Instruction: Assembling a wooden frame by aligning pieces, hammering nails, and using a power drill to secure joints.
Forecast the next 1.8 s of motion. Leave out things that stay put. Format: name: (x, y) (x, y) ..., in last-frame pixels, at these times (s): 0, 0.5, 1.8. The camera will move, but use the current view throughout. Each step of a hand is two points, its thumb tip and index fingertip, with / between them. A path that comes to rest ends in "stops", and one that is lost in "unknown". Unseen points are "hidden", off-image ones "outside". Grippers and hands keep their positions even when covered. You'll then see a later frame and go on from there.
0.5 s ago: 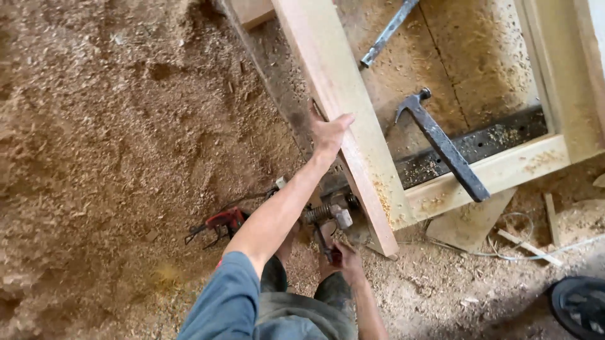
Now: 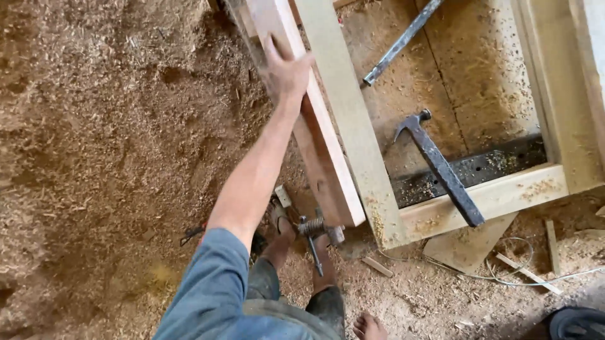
pinkish wooden plank: (304, 109) (289, 100) (289, 100)
left hand: (310, 60)/(262, 34) (260, 132)/(246, 114) (224, 285)/(222, 279)
right hand: (364, 309)/(362, 314) (404, 280)/(396, 283) (454, 228)/(459, 229)

